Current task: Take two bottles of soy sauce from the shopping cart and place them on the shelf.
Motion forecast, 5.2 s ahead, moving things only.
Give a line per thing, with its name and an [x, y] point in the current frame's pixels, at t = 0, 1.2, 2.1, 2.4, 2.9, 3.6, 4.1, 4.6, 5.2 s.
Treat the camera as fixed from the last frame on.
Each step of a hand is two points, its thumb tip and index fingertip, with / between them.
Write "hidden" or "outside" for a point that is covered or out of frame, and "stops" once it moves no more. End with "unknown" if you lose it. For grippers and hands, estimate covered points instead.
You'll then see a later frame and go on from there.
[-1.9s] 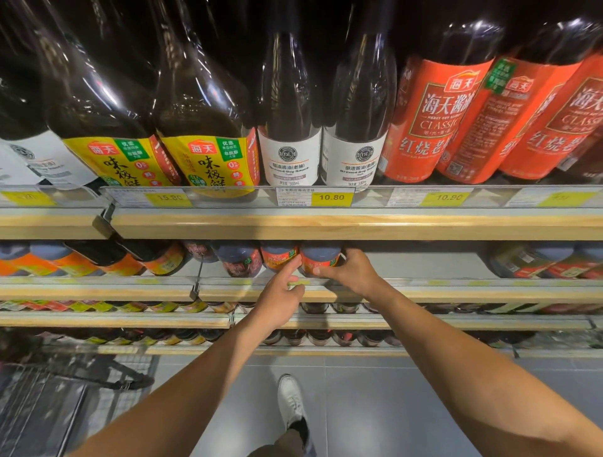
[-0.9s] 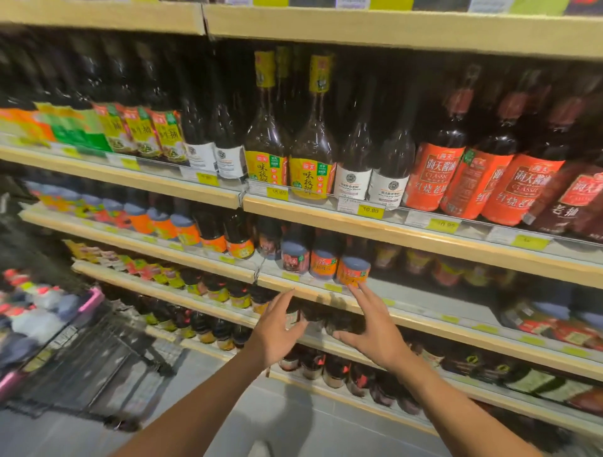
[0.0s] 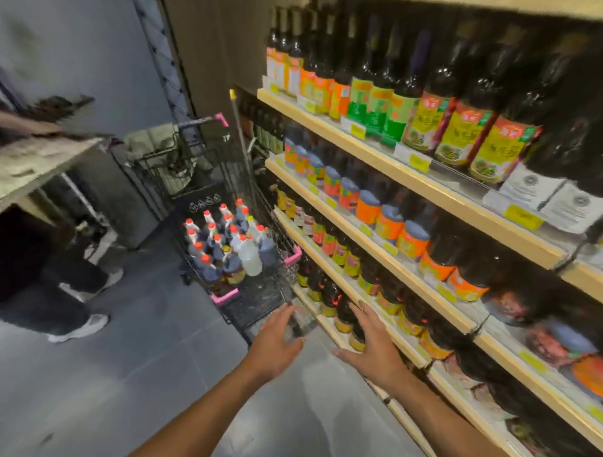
black shopping cart with pink corners: [221, 231] [221, 231] [221, 231] [221, 231] [218, 232] [229, 234] [233, 234] [233, 232] [229, 225]
soy sauce jug with brown label and green badge: hidden [213, 276] [213, 276] [213, 276] [213, 276] [213, 276] [213, 276] [237, 292] [232, 258]
left hand: [303, 335]/[294, 303] [220, 239]/[210, 233] [191, 241]/[193, 235] [190, 239]/[194, 239] [180, 232]/[170, 238] [196, 251]/[184, 255] [204, 253]/[196, 257] [205, 249]/[206, 251] [210, 239]/[214, 244]
right hand: [332, 346]/[350, 300] [231, 242]/[236, 230] [210, 262]/[215, 263] [205, 272]/[206, 267] [243, 282]/[251, 288] [263, 303]/[272, 306] [275, 302]/[281, 302] [232, 274]/[236, 272] [225, 235]/[230, 239]

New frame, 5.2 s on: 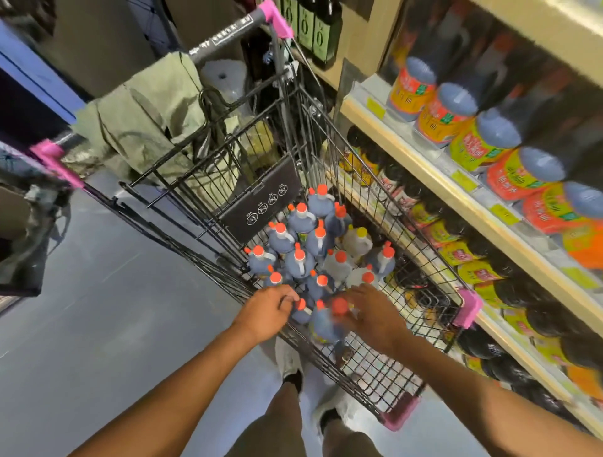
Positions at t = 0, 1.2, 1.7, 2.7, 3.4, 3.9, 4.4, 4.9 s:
soy sauce jug with brown label and green badge: [329, 320] [268, 282] [288, 285] [311, 299] [312, 296] [327, 293] [395, 293] [499, 291]
soy sauce jug with brown label and red cap: [301, 310] [303, 309] [352, 344] [380, 312] [386, 305] [426, 302] [580, 319] outside
left hand: [289, 299]/[296, 304] [252, 247]/[271, 260] [275, 248]/[301, 267] [303, 272]/[326, 287] [301, 268]/[322, 282] [322, 261]/[345, 279] [419, 262]/[446, 287] [592, 262]/[601, 311]
right hand: [330, 313]/[334, 308] [309, 324]/[305, 314] [350, 338]/[352, 349] [366, 341]/[389, 328] [371, 319]/[388, 306] [417, 317]/[420, 300] outside/[537, 292] outside

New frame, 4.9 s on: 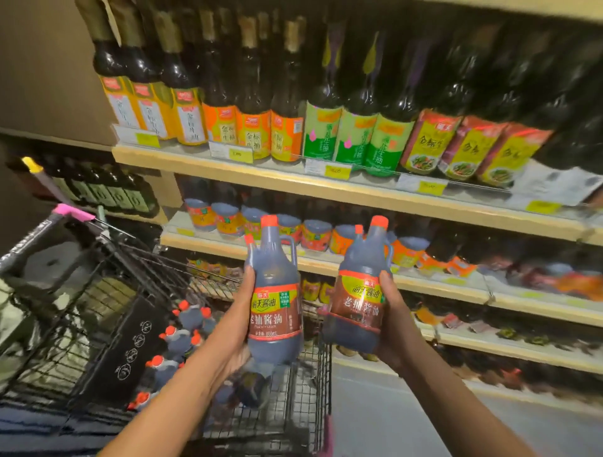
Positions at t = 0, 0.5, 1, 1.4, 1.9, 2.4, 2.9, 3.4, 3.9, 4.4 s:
soy sauce jug with brown label and green badge: [274, 302] [422, 320] outside outside outside outside outside outside outside outside
soy sauce jug with brown label and red cap: [360, 294] [553, 377] outside outside outside outside outside outside outside outside
left hand: [255, 268]/[290, 284] [419, 282]/[436, 305] outside outside outside outside outside outside outside outside
right hand: [374, 269]/[346, 277] [595, 366]/[533, 346] outside outside outside outside outside outside outside outside

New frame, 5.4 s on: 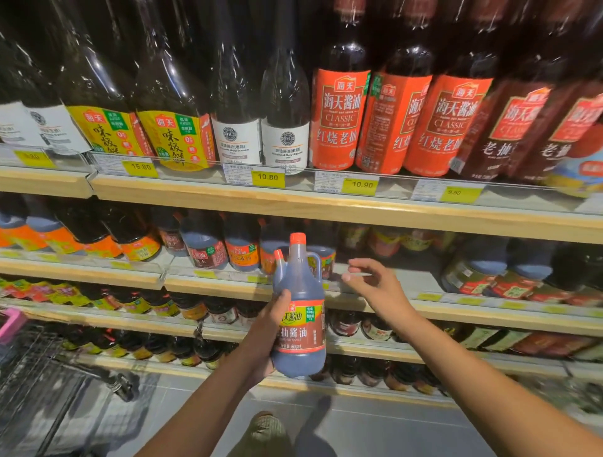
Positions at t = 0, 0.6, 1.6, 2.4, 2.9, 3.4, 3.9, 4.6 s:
soy sauce jug with brown label and green badge: [299, 318] [373, 326] [372, 267] [365, 258] [362, 258] [364, 258] [364, 258] hidden
left hand: [295, 289]/[304, 296] [373, 318]/[381, 315] [342, 284]/[355, 259] [342, 278]/[344, 251] [339, 287]/[335, 260] [362, 309]/[349, 268] [267, 362]/[238, 316] outside
right hand: [343, 275]/[348, 266] [378, 331]/[376, 321] [372, 269]/[377, 259] [360, 270]/[367, 261] [357, 275]/[363, 261] [378, 304]/[394, 254] [301, 368]/[299, 296] outside

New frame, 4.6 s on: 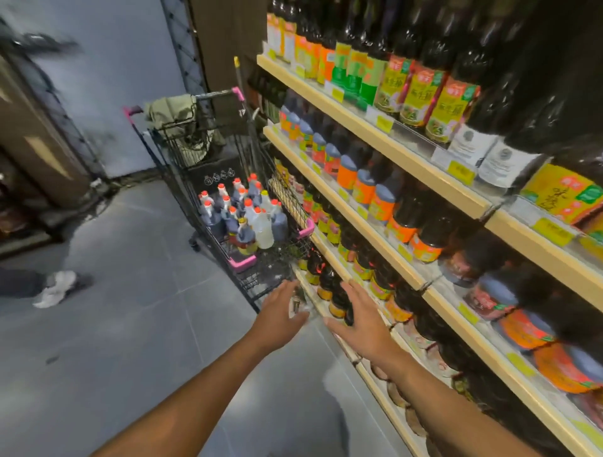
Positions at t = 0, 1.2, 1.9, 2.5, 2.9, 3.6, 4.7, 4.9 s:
yellow-capped soy sauce jug with red and yellow label: [246, 237] [246, 237] [246, 237] [243, 240] [240, 237] [214, 208] [207, 221] [207, 221]
red-capped soy sauce jug with bright red label: hidden [236, 224] [236, 224] [236, 224] [236, 224] hidden [246, 239] [256, 246]
left hand: [308, 309]/[296, 280] [245, 213]/[231, 205] [224, 206]/[217, 198] [223, 211]/[221, 205] [214, 203]/[219, 205] [193, 193]/[208, 197] [190, 201]/[199, 201] [190, 202]/[200, 202]
right hand: [322, 317]/[341, 280] [249, 211]/[257, 206] [239, 219]/[247, 225] [243, 230]/[241, 226] [239, 224]/[242, 228] [200, 165]/[205, 170] [248, 231]/[248, 231] [258, 237]/[256, 237]

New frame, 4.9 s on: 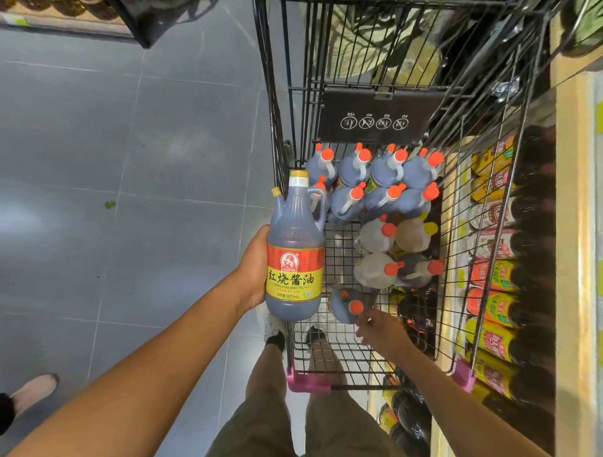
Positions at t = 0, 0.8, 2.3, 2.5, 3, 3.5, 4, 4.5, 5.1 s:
yellow-capped soy sauce jug with red and yellow label: [295, 256] [294, 256] [255, 234] [265, 245] [332, 315] [409, 328] outside outside outside
red-capped soy sauce jug with bright red label: [349, 305] [349, 302] [407, 265] [429, 278] [508, 366] outside outside outside outside
left hand: [280, 226]/[296, 243] [280, 229]/[294, 244] [224, 191]/[252, 238] [229, 198]/[269, 245] [340, 308]/[358, 369] [489, 319]/[484, 377] outside outside unknown
right hand: [360, 327]/[356, 324] [333, 325]/[361, 290] [446, 321]/[398, 243] [534, 389]/[415, 258] outside/[536, 391] outside unknown

